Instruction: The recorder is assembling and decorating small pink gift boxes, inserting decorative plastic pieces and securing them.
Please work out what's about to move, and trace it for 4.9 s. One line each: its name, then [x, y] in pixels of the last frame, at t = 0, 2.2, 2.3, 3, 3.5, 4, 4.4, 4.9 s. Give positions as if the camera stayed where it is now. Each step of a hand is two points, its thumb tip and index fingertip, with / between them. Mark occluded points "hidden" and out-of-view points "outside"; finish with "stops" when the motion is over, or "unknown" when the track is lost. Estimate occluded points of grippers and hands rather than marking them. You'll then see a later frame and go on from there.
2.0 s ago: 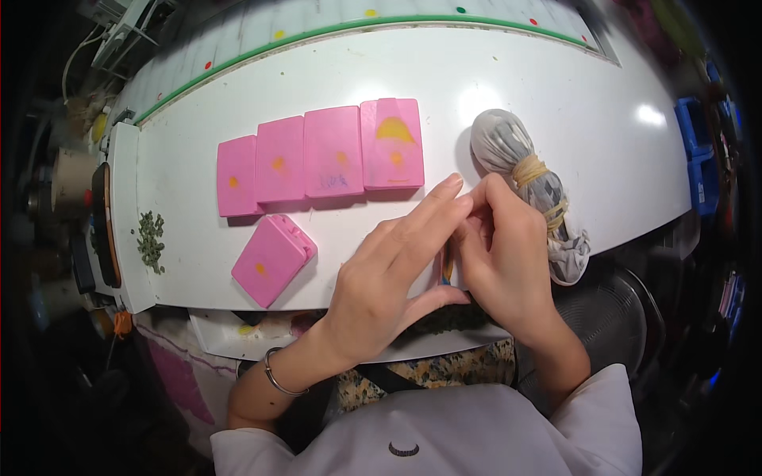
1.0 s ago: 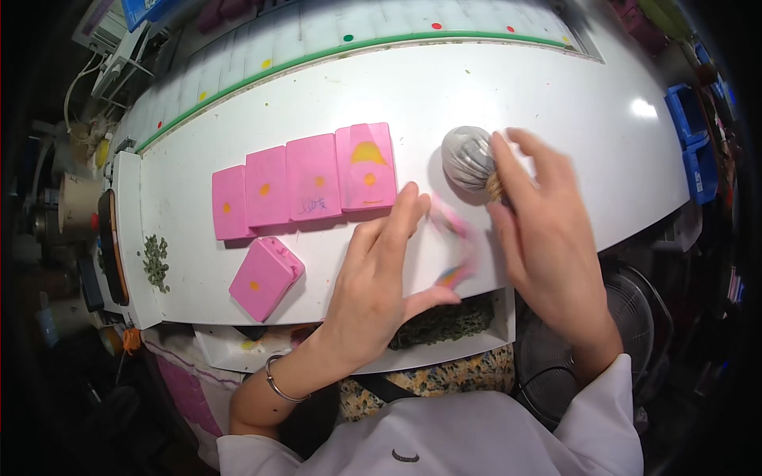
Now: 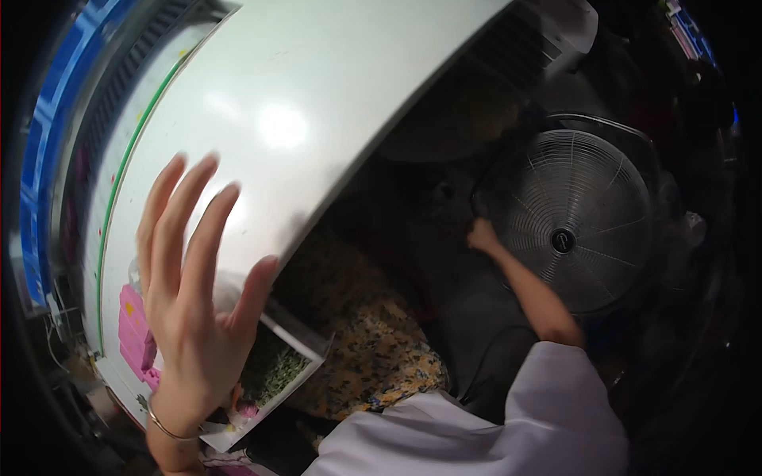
flexible pink insert strip with blue and yellow stripes: hidden [404, 276] [370, 267] [191, 353] [203, 320] [202, 321] [198, 319] [194, 322]
left hand: [262, 263]/[224, 185] [320, 140]/[319, 91] [346, 143]/[344, 106] [204, 375]/[188, 374] [224, 354]/[216, 346] [223, 358]/[213, 355] [224, 356]/[184, 322] [224, 358]/[169, 299]
right hand: [466, 234]/[469, 231] [400, 273]/[396, 268] [382, 267]/[373, 259] [203, 347]/[188, 339] [207, 324]/[202, 313] [202, 313]/[196, 301] [201, 304]/[198, 292] [195, 297]/[197, 293]

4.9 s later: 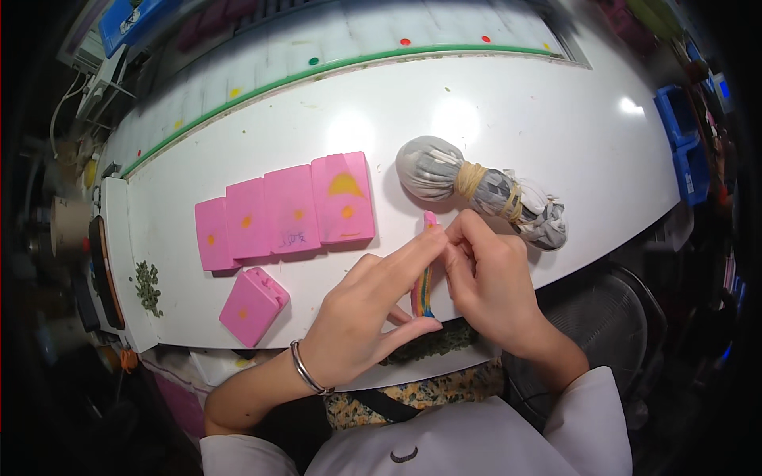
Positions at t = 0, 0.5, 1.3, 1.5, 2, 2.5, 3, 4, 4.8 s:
grey cloth powder pouch tied with rubber bands: [480, 188] [459, 179] [466, 276] [433, 289] [457, 265] [443, 259] [452, 242] [511, 218] [511, 218]
pink rubber mold with small yellow dot: [254, 306] [254, 306] [254, 306] [254, 306] [254, 306] [254, 306] [254, 306] [297, 309] [355, 300]
flexible pink insert strip with blue and yellow stripes: [424, 274] [422, 275] [416, 276] [419, 252] [413, 280] [412, 290] [416, 270] [391, 277] [347, 265]
left hand: [430, 327]/[441, 238] [434, 327]/[420, 220] [431, 323]/[411, 219] [428, 324]/[410, 221] [431, 328]/[409, 219] [434, 322]/[411, 208] [432, 310]/[410, 203] [306, 353]/[272, 284] [285, 263]/[367, 268]
right hand: [442, 248]/[454, 247] [506, 217]/[465, 154] [493, 319]/[451, 288] [484, 322]/[442, 295] [516, 311]/[480, 266] [508, 290]/[471, 252] [517, 280]/[465, 237] [401, 318]/[393, 310] [405, 323]/[361, 292]

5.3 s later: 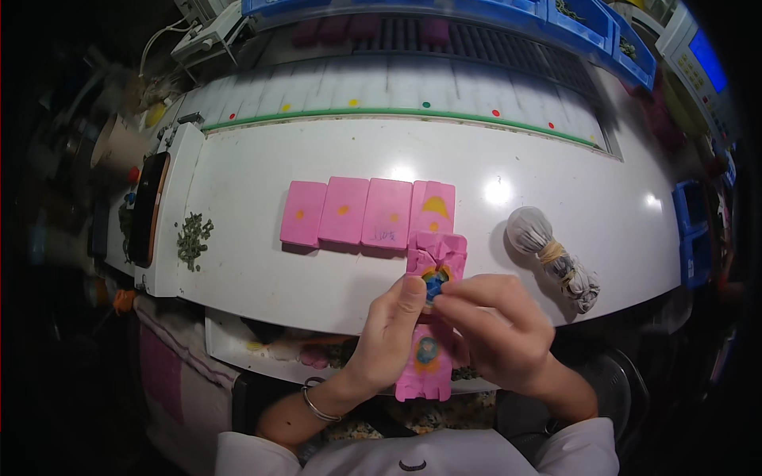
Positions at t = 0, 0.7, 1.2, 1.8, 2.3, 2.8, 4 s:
pink rubber mold with small yellow dot: [431, 312] [447, 311] [459, 317] [449, 309] [451, 311] [462, 297] [207, 82]
flexible pink insert strip with blue and yellow stripes: [435, 286] [450, 295] [461, 300] [447, 308] [448, 308] hidden hidden
left hand: [408, 275]/[450, 288] [428, 284]/[470, 299] [448, 292]/[466, 280] [441, 289]/[444, 279] [443, 301]/[441, 282] [452, 324]/[451, 282] [216, 89]/[200, 94]
right hand: [456, 325]/[458, 290] [460, 306]/[456, 288] [470, 293]/[465, 283] [456, 296]/[457, 283] [457, 304]/[463, 277] [471, 319]/[502, 268] [428, 275]/[432, 198]

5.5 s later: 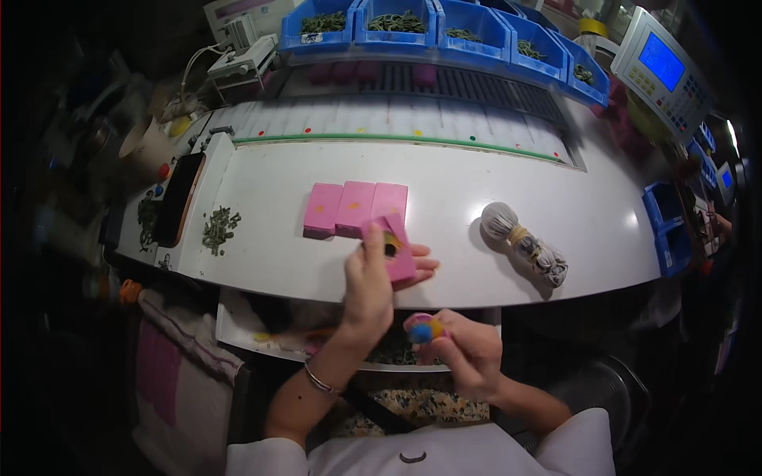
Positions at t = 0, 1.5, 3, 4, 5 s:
pink rubber mold with large yellow patch: [391, 250] [435, 284] [418, 296] [414, 305] [396, 283]
small pink mold plug with round blue and yellow tip: [423, 330] hidden [451, 258] stops
olive green wax ring: hidden [443, 279] [429, 275] [442, 312] [444, 268]
left hand: [385, 229]/[418, 245] [424, 257]/[443, 297] [435, 282]/[436, 263] [431, 297]/[436, 274] [420, 288]/[432, 262]
right hand: [439, 319]/[433, 337] [461, 257]/[456, 247] [453, 274]/[451, 258] [462, 331]/[460, 328] [451, 279]/[447, 242]

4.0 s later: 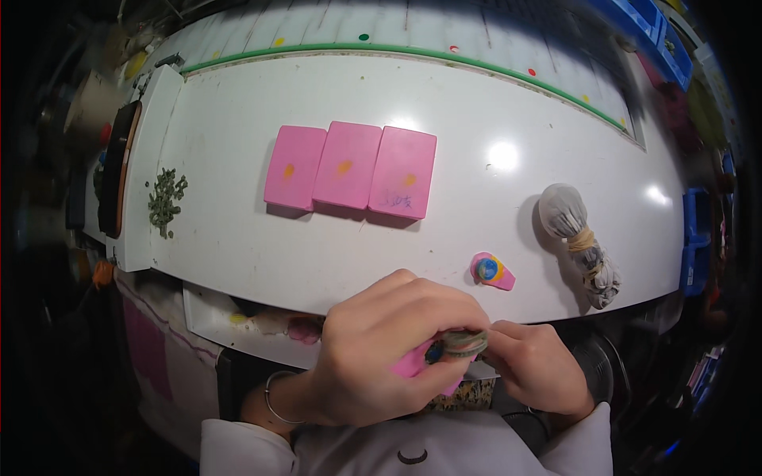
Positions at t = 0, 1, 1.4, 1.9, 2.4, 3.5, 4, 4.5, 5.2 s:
grey cloth powder pouch tied with rubber bands: [580, 243] [580, 243] [580, 243] [580, 243] [580, 243] [580, 243] [565, 243] [521, 285] [505, 277]
pink rubber mold with large yellow patch: [431, 363] [406, 319] [425, 324] [432, 329] [497, 337] [514, 301] [487, 270] [491, 250] [493, 231]
olive green wax ring: [464, 343] [485, 307] outside hidden hidden hidden hidden hidden hidden
left hand: [457, 340]/[473, 320] [442, 321]/[469, 296] [443, 273]/[449, 259] [358, 276]/[456, 206] [532, 352]/[521, 252] [501, 361]/[529, 256] [495, 329]/[506, 226] [491, 320]/[510, 215] [488, 312]/[505, 203]
right hand: [482, 352]/[480, 347] [492, 322]/[502, 276] outside [475, 271]/[458, 254] [543, 275]/[500, 274] [505, 307]/[502, 278] [577, 282]/[581, 212] [539, 334]/[546, 290] [533, 330]/[537, 273]

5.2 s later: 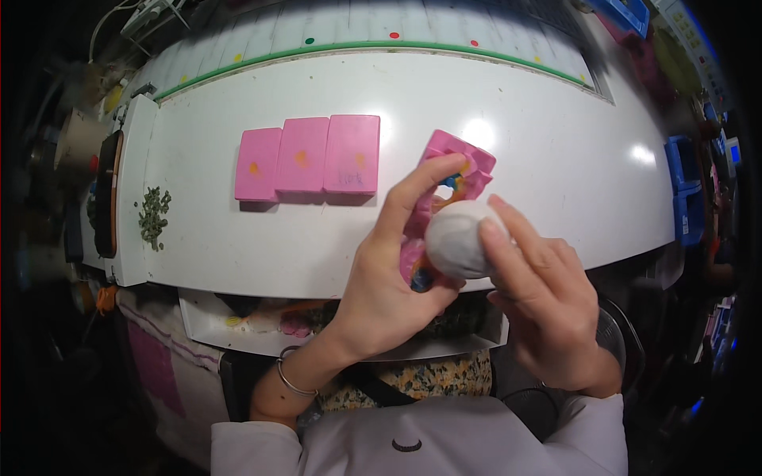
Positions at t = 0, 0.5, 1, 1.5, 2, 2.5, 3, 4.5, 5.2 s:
grey cloth powder pouch tied with rubber bands: [467, 240] [462, 235] [455, 200] [423, 259] [525, 215] stops
pink rubber mold with large yellow patch: [446, 196] [438, 195] [443, 224] [409, 192] [383, 216] [390, 224] [402, 235] [423, 259] [451, 285]
small pink mold plug with round blue and yellow tip: hidden hidden hidden hidden [443, 244] [518, 191] [478, 218] [465, 267] [452, 288]
left hand: [459, 279]/[450, 166] [453, 267]/[443, 165] [462, 269]/[437, 158] [365, 217]/[378, 138] [340, 200]/[348, 159] [352, 205]/[360, 161] [368, 215]/[377, 170] [385, 254]/[397, 191] [407, 276]/[433, 224]
right hand: [510, 293]/[494, 229] [492, 286]/[473, 236] [509, 264]/[471, 199] [456, 305]/[423, 255] [449, 271]/[454, 234] [510, 212]/[516, 193] [479, 196]/[491, 190] [478, 275]/[487, 262] [442, 279]/[443, 258]

